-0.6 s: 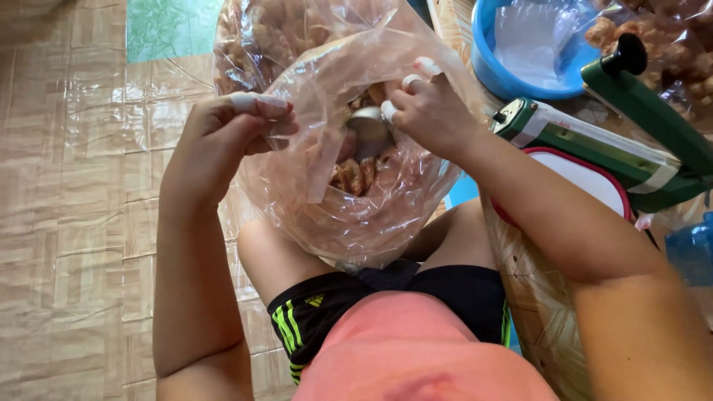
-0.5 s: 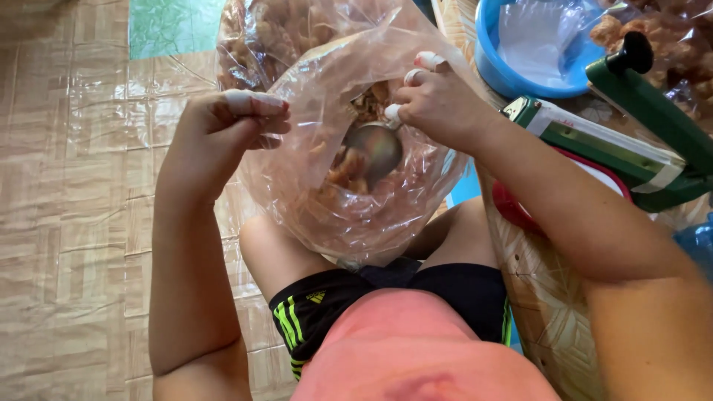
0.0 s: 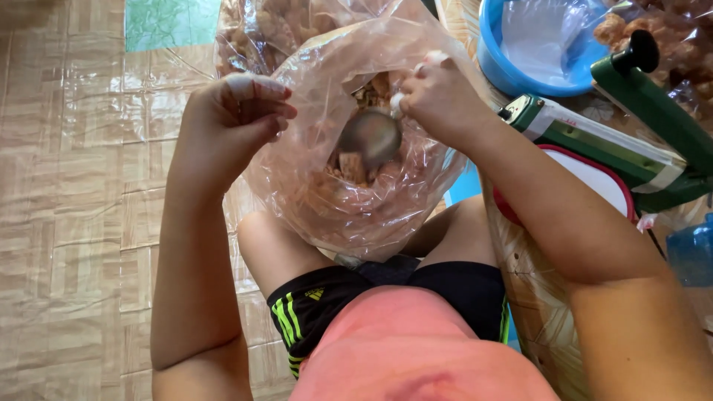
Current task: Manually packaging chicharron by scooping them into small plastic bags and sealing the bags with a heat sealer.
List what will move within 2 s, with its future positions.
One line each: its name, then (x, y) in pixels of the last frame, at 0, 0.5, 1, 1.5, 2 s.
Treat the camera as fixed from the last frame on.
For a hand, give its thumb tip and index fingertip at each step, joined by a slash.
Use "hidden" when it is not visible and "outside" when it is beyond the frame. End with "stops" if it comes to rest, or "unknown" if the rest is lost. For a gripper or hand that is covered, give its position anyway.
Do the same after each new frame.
metal scoop: (372, 137) (349, 173) (352, 145) (441, 104) (444, 106)
small clear plastic bag: (299, 117) (286, 105) (243, 86) (352, 101) (382, 105)
scoopful of chicharron pieces: hidden (337, 176) (331, 143) (425, 102) (431, 110)
left hand: (281, 121)/(282, 97) (272, 113)/(286, 94) (220, 122)/(238, 78) (332, 114)/(344, 91) (381, 133)/(391, 98)
right hand: (410, 108)/(411, 111) (405, 163)/(394, 164) (403, 162)/(382, 138) (488, 144)/(490, 116) (535, 118)/(502, 87)

